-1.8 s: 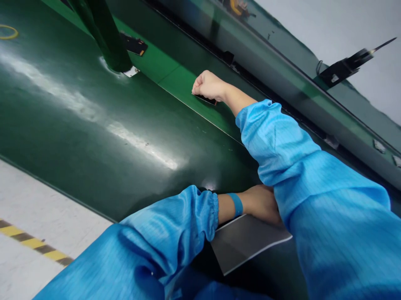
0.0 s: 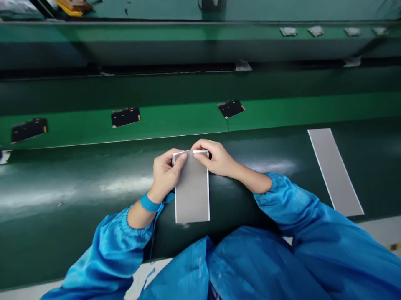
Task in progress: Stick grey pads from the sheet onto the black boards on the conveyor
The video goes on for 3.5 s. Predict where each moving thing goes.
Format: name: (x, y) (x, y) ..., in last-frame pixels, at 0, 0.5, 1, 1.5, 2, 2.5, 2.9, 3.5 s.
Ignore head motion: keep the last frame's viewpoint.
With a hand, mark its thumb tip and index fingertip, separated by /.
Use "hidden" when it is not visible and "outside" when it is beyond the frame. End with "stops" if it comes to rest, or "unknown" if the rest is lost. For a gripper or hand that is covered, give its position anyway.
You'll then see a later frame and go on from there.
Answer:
grey pad sheet with white backing: (192, 187) (190, 190) (190, 191) (189, 191) (189, 194) (194, 200) stops
left hand: (189, 154)/(186, 159) (191, 155)/(185, 167) (192, 154)/(180, 170) (194, 156)/(180, 171) (194, 158)/(186, 170) (199, 160)/(190, 172) stops
right hand: (194, 155)/(196, 156) (197, 156)/(197, 156) (196, 155)/(200, 159) (200, 155)/(193, 151) (201, 145)/(202, 139) (204, 150)/(210, 139) stops

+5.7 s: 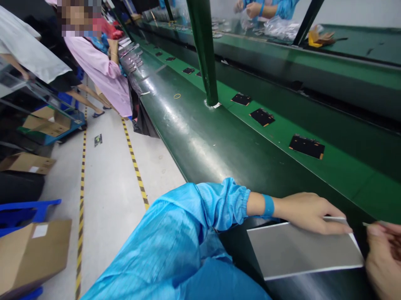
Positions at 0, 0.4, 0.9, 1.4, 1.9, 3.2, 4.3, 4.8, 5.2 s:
grey pad sheet with white backing: (304, 249) (292, 252) (286, 247) (285, 246) (284, 246) (282, 248) (293, 257) (283, 247) (296, 248)
small grey pad: (366, 224) outside hidden hidden hidden hidden hidden hidden hidden
left hand: (352, 242)/(331, 231) (351, 253)/(320, 236) (351, 251)/(320, 237) (348, 250)/(317, 236) (348, 250)/(320, 239) (347, 253)/(318, 239) (355, 284)/(335, 260) (350, 292)/(339, 265) (367, 250)/(318, 226)
right hand: (353, 221)/(374, 227) outside (313, 155)/(313, 147) (323, 162)/(316, 153) (332, 170)/(325, 160) (295, 140)/(297, 142) (316, 159)/(317, 162) (323, 166)/(333, 173) (332, 163)/(356, 180)

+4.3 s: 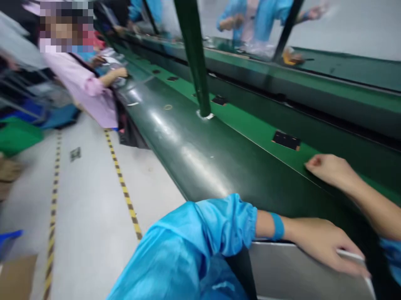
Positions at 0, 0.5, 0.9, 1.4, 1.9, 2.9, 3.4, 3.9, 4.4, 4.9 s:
grey pad sheet with white backing: (304, 273) (292, 262) (306, 263) (318, 237) (317, 244) (315, 243) (309, 240) (309, 239) (307, 238) (298, 251)
left hand: (369, 295)/(344, 270) outside/(349, 276) (373, 257)/(322, 235) (339, 204)/(323, 204) (340, 208)/(323, 212) (339, 205)/(313, 208) (337, 204)/(309, 205) (337, 205)/(309, 205) (336, 205)/(310, 206) (342, 227)/(322, 231)
right hand: (305, 165)/(307, 168) (311, 171)/(321, 177) (321, 169)/(343, 183) (342, 207)/(337, 204) (338, 207)/(330, 212) (356, 204)/(354, 193) (342, 174)/(335, 162) (353, 185)/(348, 170) (358, 191)/(377, 175) (301, 136)/(306, 148)

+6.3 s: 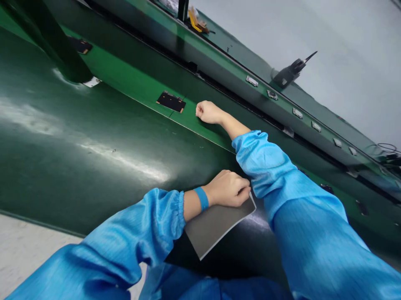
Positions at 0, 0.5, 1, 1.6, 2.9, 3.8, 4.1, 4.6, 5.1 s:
grey pad sheet with white backing: (219, 221) (220, 211) (223, 179) (227, 189) (223, 205) stops
left hand: (247, 190)/(239, 196) (240, 176)/(231, 184) (235, 152)/(226, 150) (240, 163)/(228, 168) (248, 181)/(238, 184) (249, 187)/(239, 190) stops
right hand: (200, 116)/(198, 118) (202, 117)/(210, 115) (236, 158)/(234, 153) (240, 160)/(237, 160) (252, 141)/(254, 138) (219, 134)/(217, 128) (222, 137)/(220, 131) (228, 140)/(224, 134) (230, 143)/(238, 131)

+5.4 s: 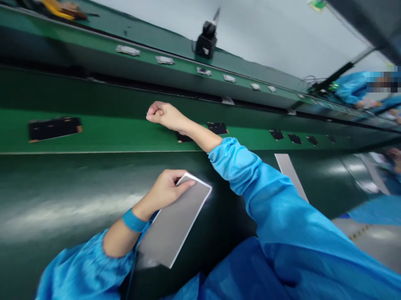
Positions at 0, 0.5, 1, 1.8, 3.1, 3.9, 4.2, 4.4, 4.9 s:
grey pad sheet with white backing: (175, 219) (181, 224) (184, 222) (178, 220) (175, 194) (172, 194) (177, 198) (183, 211) (179, 224)
left hand: (199, 182)/(195, 187) (203, 190)/(198, 190) (204, 189)/(198, 188) (197, 182)/(193, 186) (181, 165)/(171, 170) (179, 163)/(170, 166) (186, 168)/(178, 171) (196, 180)/(192, 180) (203, 201)/(201, 197)
right hand: (149, 117)/(152, 117) (62, 137)/(62, 137) (82, 142)/(78, 143) unknown

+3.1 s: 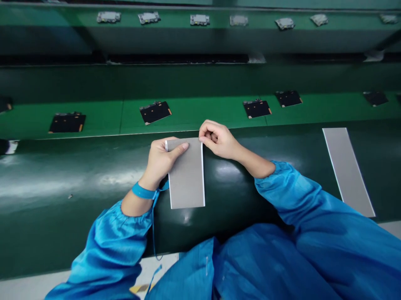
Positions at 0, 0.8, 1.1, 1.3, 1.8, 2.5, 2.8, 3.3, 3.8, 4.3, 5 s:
grey pad sheet with white backing: (186, 173) (184, 173) (187, 178) (193, 189) (193, 199) (198, 197) stops
left hand: (190, 145)/(182, 150) (189, 143)/(182, 146) (195, 149)/(188, 151) (204, 161)/(203, 161) (214, 182)/(213, 177) (216, 179)/(214, 173) (216, 178)/(216, 171) (215, 177)/(214, 174) (212, 178)/(211, 179) stops
right hand: (200, 138)/(204, 141) (199, 134)/(193, 130) (196, 124)/(199, 116) (170, 118)/(177, 102) (103, 125)/(97, 113) (119, 125)/(110, 116) (125, 123)/(114, 116) (137, 120)/(123, 115) (143, 121)/(134, 115) (154, 122)/(144, 116) (170, 122)/(156, 111)

